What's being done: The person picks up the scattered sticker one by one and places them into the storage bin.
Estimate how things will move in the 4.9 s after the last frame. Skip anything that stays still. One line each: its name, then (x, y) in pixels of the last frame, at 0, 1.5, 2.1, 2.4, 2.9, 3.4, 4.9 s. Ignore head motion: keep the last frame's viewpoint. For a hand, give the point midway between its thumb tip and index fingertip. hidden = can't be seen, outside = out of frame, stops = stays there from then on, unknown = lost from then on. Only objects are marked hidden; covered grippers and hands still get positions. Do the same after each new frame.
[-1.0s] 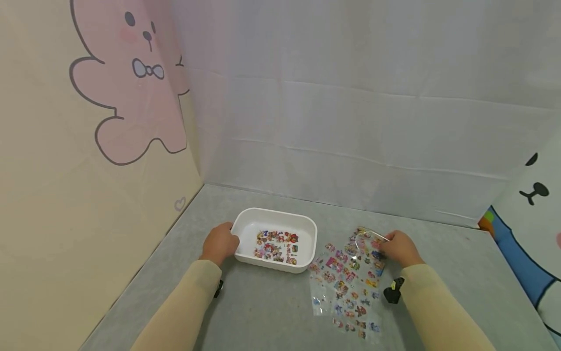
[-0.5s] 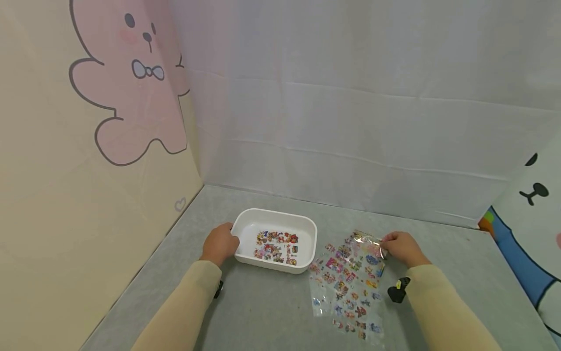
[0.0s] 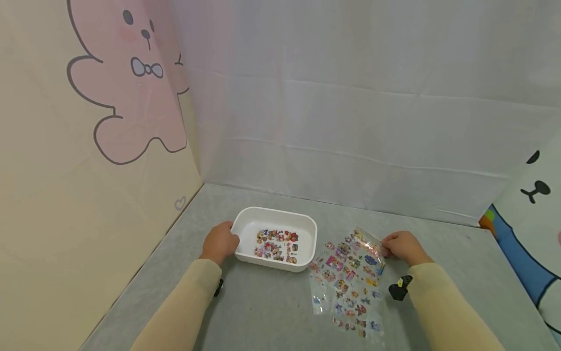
clear sticker sheet with pastel cartoon characters: (364, 251) (354, 237) (342, 234) (327, 231) (300, 230) (285, 229) (267, 242)
right hand: (383, 245) (377, 246) (361, 246) (344, 246) (319, 242) (303, 236) (309, 245)

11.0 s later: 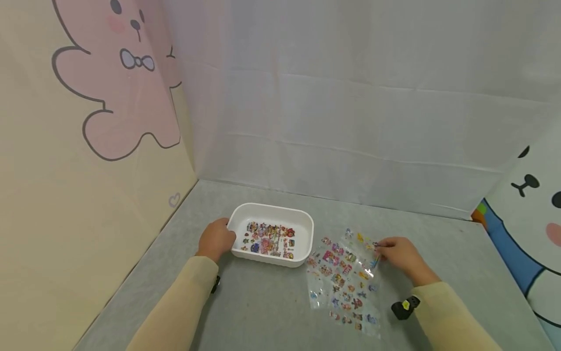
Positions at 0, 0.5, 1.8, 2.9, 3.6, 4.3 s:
clear sticker sheet with small yellow and blue stickers: (359, 252) (360, 252) (368, 235) (360, 217) (342, 217) (307, 218)
right hand: (376, 250) (380, 252) (390, 243) (375, 235) (357, 234) (326, 233)

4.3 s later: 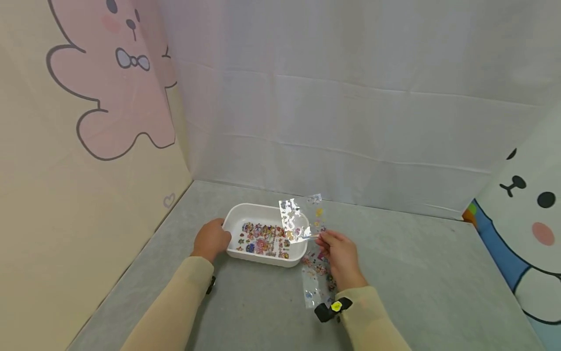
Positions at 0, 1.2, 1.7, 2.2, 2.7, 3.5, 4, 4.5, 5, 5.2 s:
clear sticker sheet with small yellow and blue stickers: (302, 218) (282, 232) (280, 232) (280, 234) (275, 240) stops
right hand: (321, 233) (294, 236) (295, 234) (298, 238) (306, 237) (331, 241) (322, 245) (317, 245) stops

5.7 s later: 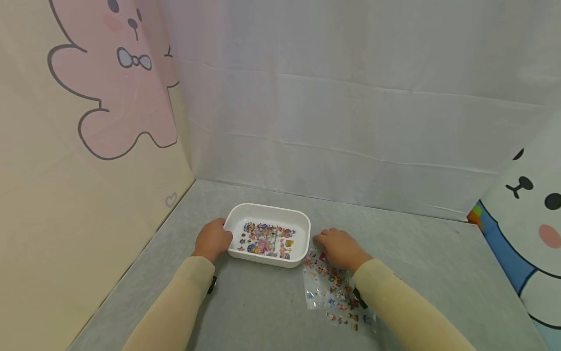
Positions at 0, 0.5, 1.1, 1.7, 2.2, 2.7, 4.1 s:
clear sticker sheet with pink stickers: (326, 260) (325, 265) (325, 265) (329, 264) (337, 257) (341, 247) (334, 260)
right hand: (317, 247) (319, 249) (320, 250) (331, 245) (344, 234) (351, 233) (343, 243)

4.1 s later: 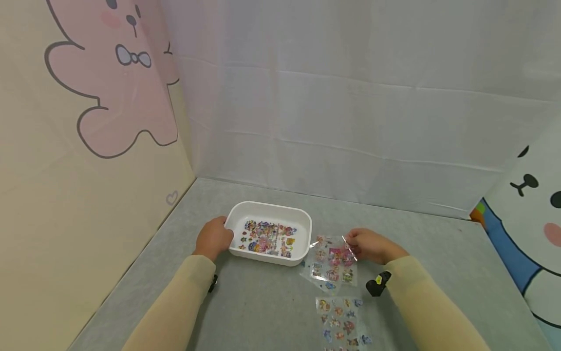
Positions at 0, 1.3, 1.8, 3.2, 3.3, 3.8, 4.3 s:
clear sticker sheet with pink stickers: (335, 258) (339, 250) (344, 243) (347, 240) (348, 239) (338, 232) (319, 230)
right hand: (344, 242) (346, 226) (355, 224) (361, 225) (362, 224) (353, 221) (335, 220)

